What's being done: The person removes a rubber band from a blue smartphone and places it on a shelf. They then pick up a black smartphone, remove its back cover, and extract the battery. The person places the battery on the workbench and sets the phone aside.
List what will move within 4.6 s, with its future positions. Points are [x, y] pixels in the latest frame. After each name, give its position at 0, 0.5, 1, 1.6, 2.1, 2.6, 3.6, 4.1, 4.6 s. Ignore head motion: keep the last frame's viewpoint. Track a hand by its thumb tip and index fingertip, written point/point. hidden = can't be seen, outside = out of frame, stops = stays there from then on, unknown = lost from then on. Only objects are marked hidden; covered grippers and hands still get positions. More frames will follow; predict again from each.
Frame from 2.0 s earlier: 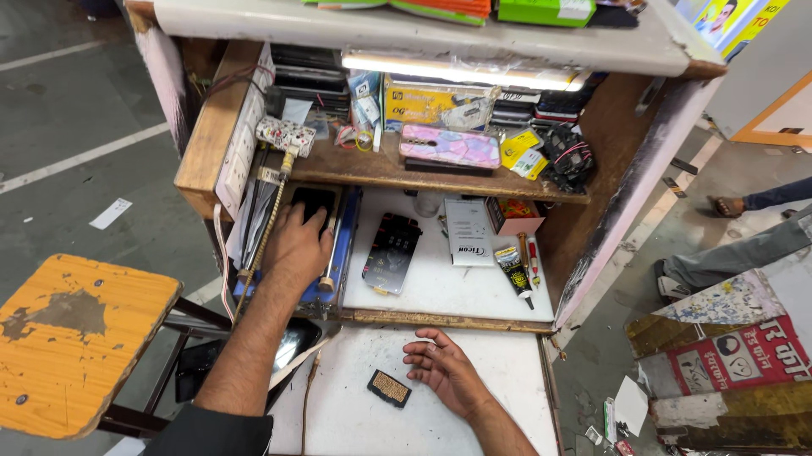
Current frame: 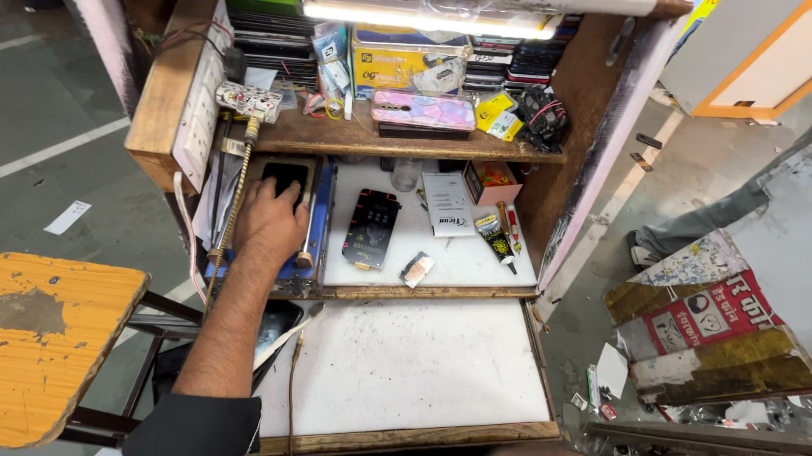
blue-grey smartphone: [283, 182] [281, 177] [287, 182] [406, 273] [448, 355] [421, 362] [420, 359] [425, 359] [437, 360]
thin black pry card: [416, 269] [416, 269] [416, 269] [417, 268] [418, 267] [386, 330] [393, 363] hidden hidden
left hand: [303, 208]/[298, 185] [302, 208]/[295, 184] [307, 205]/[297, 188] [393, 292]/[383, 273] [411, 291]/[405, 264] [383, 348]/[379, 331] [403, 359]/[401, 349] [408, 359]/[405, 349] [406, 359]/[413, 344]

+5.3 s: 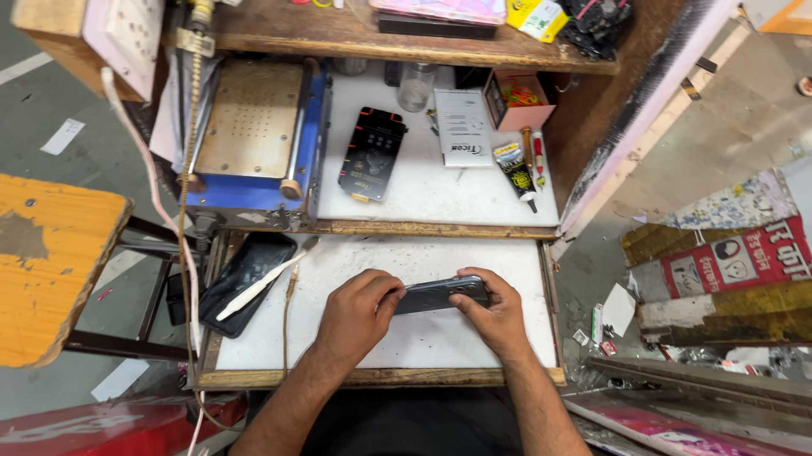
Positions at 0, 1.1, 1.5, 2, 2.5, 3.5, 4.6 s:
blue-grey smartphone: [438, 295] [452, 298] [438, 302] [433, 300] [431, 300] [430, 291] [417, 285]
thin black pry card: hidden hidden hidden [359, 298] [375, 297] [389, 297] [380, 277]
left hand: [400, 296]/[398, 287] [416, 298]/[422, 293] [389, 303]/[388, 304] [370, 307]/[365, 304] [373, 312]/[366, 307] [384, 305]/[376, 304] [379, 287]/[373, 290]
right hand: [452, 299]/[459, 274] [460, 307]/[464, 281] [459, 307]/[462, 284] [461, 304]/[465, 282] [458, 300]/[463, 280] [409, 316]/[420, 275] [403, 308]/[412, 263]

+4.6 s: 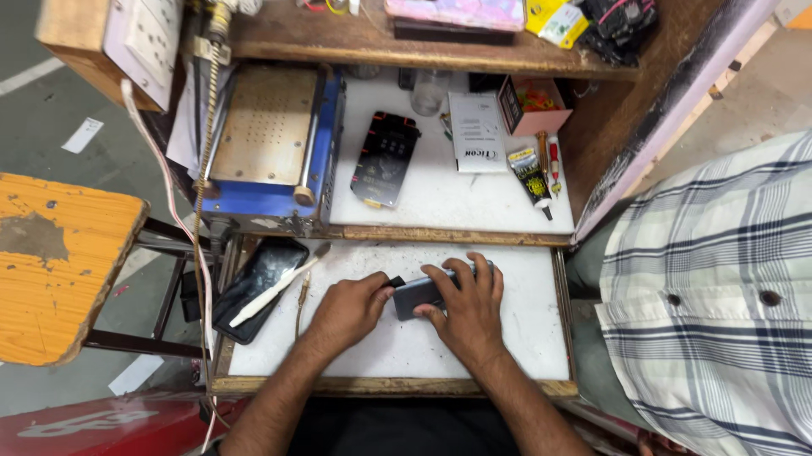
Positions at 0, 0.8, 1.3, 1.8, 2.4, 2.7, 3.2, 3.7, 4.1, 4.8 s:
blue-grey smartphone: [431, 293] [439, 295] [435, 295] [434, 294] [414, 281] [425, 275] [441, 276] [430, 276] [439, 271] [425, 273]
thin black pry card: [395, 282] [390, 285] [381, 305] [381, 308] [389, 278] [409, 262] [425, 268] [416, 268] [410, 268] [381, 304]
left hand: [393, 293]/[386, 295] [403, 292]/[394, 292] [397, 314]/[385, 327] [398, 317]/[388, 333] [393, 288]/[383, 281] [411, 275]/[403, 263] [420, 273]/[416, 270] [417, 273]/[410, 271] [416, 269]/[413, 267] [407, 272]/[398, 266]
right hand: [416, 315]/[426, 270] [420, 317]/[405, 264] [410, 316]/[403, 275] [412, 318]/[403, 275] [393, 290]/[418, 246] [402, 276]/[437, 250] [419, 274]/[451, 249] [414, 274]/[442, 252] [417, 271]/[451, 247] [404, 276]/[429, 248]

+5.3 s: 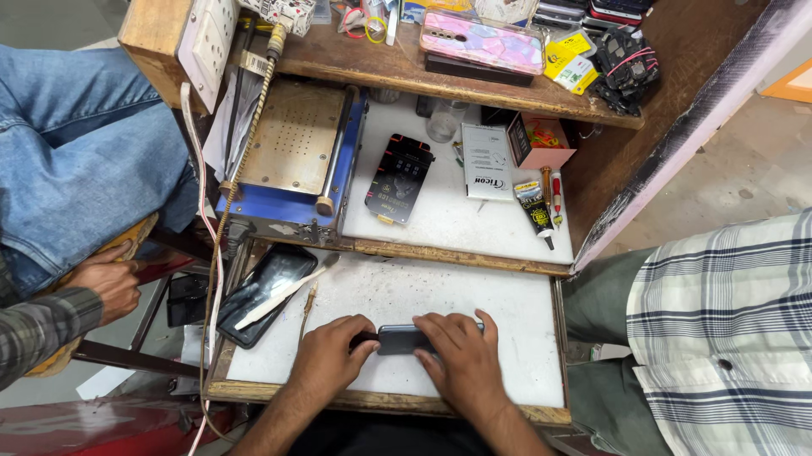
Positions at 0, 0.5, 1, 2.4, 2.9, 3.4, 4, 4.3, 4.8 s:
blue-grey smartphone: [416, 338] [440, 340] [422, 339] [410, 321] [410, 320] [409, 319] [399, 309] stops
thin black pry card: [367, 337] [379, 334] [393, 331] [364, 331] [363, 333] [366, 337] [372, 333] [375, 328] [373, 315]
left hand: [380, 344]/[374, 330] [389, 347]/[409, 336] [387, 337]/[389, 327] [374, 339]/[373, 349] [373, 343]/[371, 355] [378, 347]/[377, 358] [382, 329]/[385, 343] [385, 327]/[387, 342] [384, 311]/[389, 323]
right hand: [417, 354]/[419, 315] [458, 353]/[476, 321] [460, 330]/[467, 313] [407, 353]/[409, 297] [409, 350]/[411, 296] [406, 350]/[411, 294] [399, 334]/[412, 287] [400, 332]/[414, 287] [417, 334]/[413, 302]

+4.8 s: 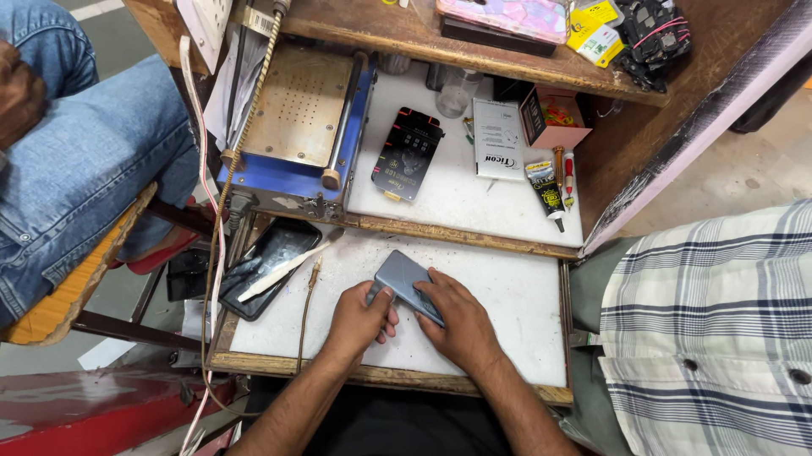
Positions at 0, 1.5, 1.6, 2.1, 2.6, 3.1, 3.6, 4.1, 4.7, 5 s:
thin black pry card: [378, 295] [377, 295] [376, 294] [377, 297] [380, 297] [384, 300] [385, 300] [391, 302] [396, 304] [399, 307]
left hand: [390, 291]/[394, 304] [390, 299]/[387, 311] [389, 300]/[382, 313] [388, 303]/[379, 316] [393, 303]/[388, 317] [396, 304]/[391, 318] [397, 305]/[393, 318] [399, 307]/[394, 320] [404, 306]/[402, 322] [413, 310]/[410, 323]

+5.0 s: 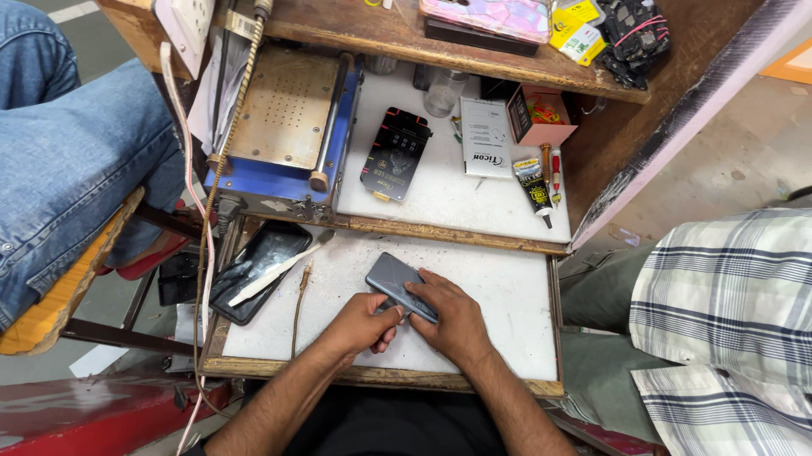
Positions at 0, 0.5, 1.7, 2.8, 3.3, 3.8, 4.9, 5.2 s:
blue-grey smartphone: [403, 288] [408, 289] [440, 306] [462, 303] [432, 315] [430, 323] [425, 317] [421, 318]
thin black pry card: [388, 308] [390, 307] hidden [410, 316] [414, 323] hidden hidden hidden
left hand: [403, 310]/[400, 324] [401, 312]/[403, 319] [402, 321]/[414, 307] [408, 323]/[406, 311] [415, 339]/[414, 304] [415, 312]/[422, 288] [381, 329]/[400, 309] [381, 326]/[402, 306]
right hand: [415, 315]/[411, 284] [418, 324]/[422, 269] [442, 319]/[450, 292] [473, 305]/[498, 293] [417, 337]/[457, 291] [388, 349]/[437, 301] [446, 332]/[453, 303] [439, 331]/[445, 307]

